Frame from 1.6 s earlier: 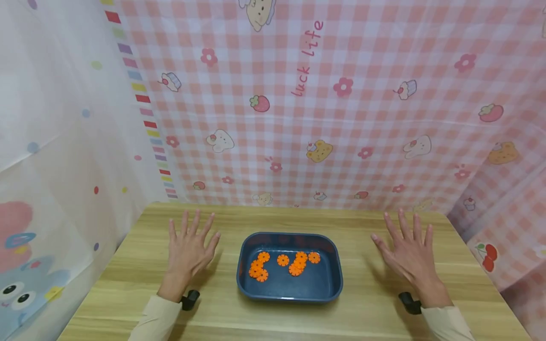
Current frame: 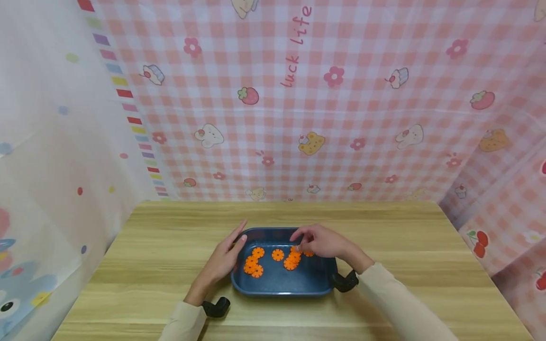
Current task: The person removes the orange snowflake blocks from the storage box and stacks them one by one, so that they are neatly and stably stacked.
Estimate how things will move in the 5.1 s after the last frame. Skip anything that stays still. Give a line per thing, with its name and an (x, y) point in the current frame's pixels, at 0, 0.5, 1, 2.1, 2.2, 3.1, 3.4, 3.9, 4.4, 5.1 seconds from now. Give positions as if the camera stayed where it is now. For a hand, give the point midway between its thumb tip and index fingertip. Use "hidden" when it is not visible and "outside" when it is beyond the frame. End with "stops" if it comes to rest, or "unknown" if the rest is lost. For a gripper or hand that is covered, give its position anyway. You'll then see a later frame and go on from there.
orange snowflake block: (289, 264) (289, 264) (286, 265) (281, 270) (281, 270) (279, 271) (279, 269) (287, 258) (309, 241) (346, 235)
right hand: (291, 242) (286, 253) (283, 258) (278, 263) (279, 265) (278, 261) (279, 257) (287, 247) (308, 233) (343, 230)

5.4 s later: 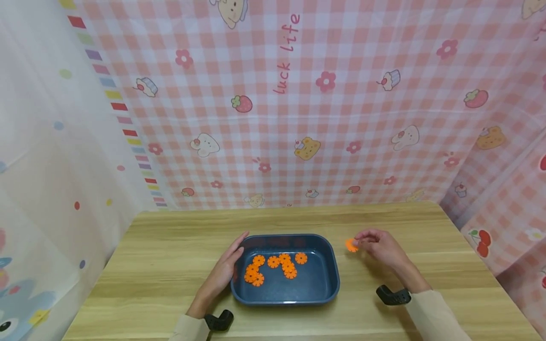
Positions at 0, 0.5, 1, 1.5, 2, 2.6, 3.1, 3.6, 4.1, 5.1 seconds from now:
right hand: (349, 238) (352, 244) (354, 245) (355, 244) (356, 242) (341, 231) (303, 228) (277, 251) (272, 259) (268, 264)

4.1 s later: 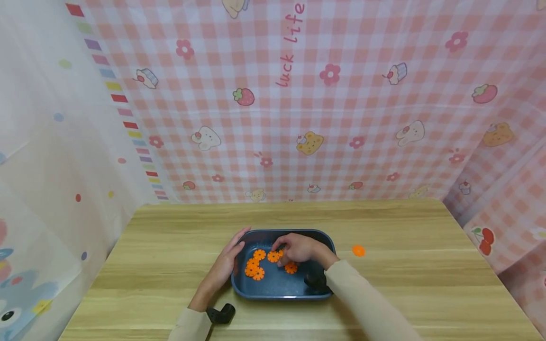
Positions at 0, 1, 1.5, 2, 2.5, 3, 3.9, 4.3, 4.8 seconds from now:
orange snowflake block: (273, 257) (270, 260) (269, 266) (272, 262) (275, 257) (290, 249) (327, 237) (342, 235) (361, 234)
right hand: (273, 254) (268, 259) (268, 258) (271, 254) (275, 249) (285, 241) (321, 234) (336, 232) (354, 232)

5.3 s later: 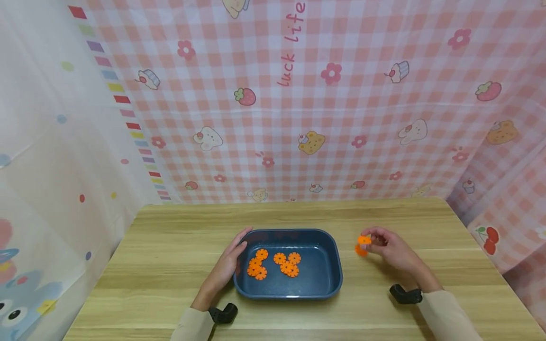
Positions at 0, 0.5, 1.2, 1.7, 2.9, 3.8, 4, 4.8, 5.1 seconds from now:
right hand: (356, 239) (355, 242) (353, 245) (353, 246) (339, 228) (285, 258) stops

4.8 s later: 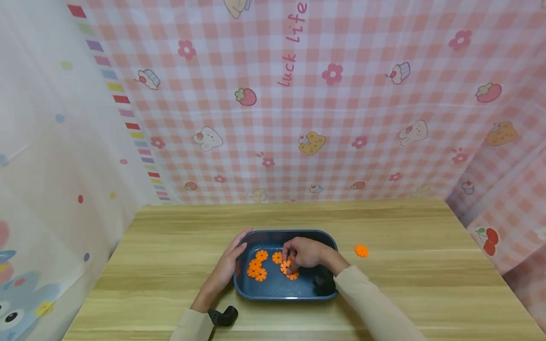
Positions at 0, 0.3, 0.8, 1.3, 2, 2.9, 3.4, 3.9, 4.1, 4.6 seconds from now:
orange snowflake block: (286, 266) (285, 266) (288, 261) (291, 253) (304, 246) (356, 237) (364, 245) stops
right hand: (284, 262) (285, 260) (284, 257) (288, 248) (302, 241) (350, 236) (358, 243) (357, 247) stops

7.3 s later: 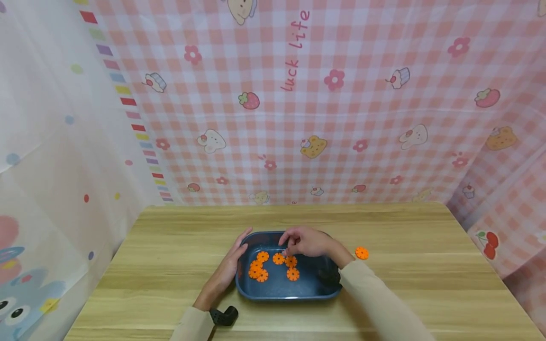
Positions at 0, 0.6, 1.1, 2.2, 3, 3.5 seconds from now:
right hand: (281, 246) (277, 254) (279, 254) (279, 258) (280, 256) (280, 250)

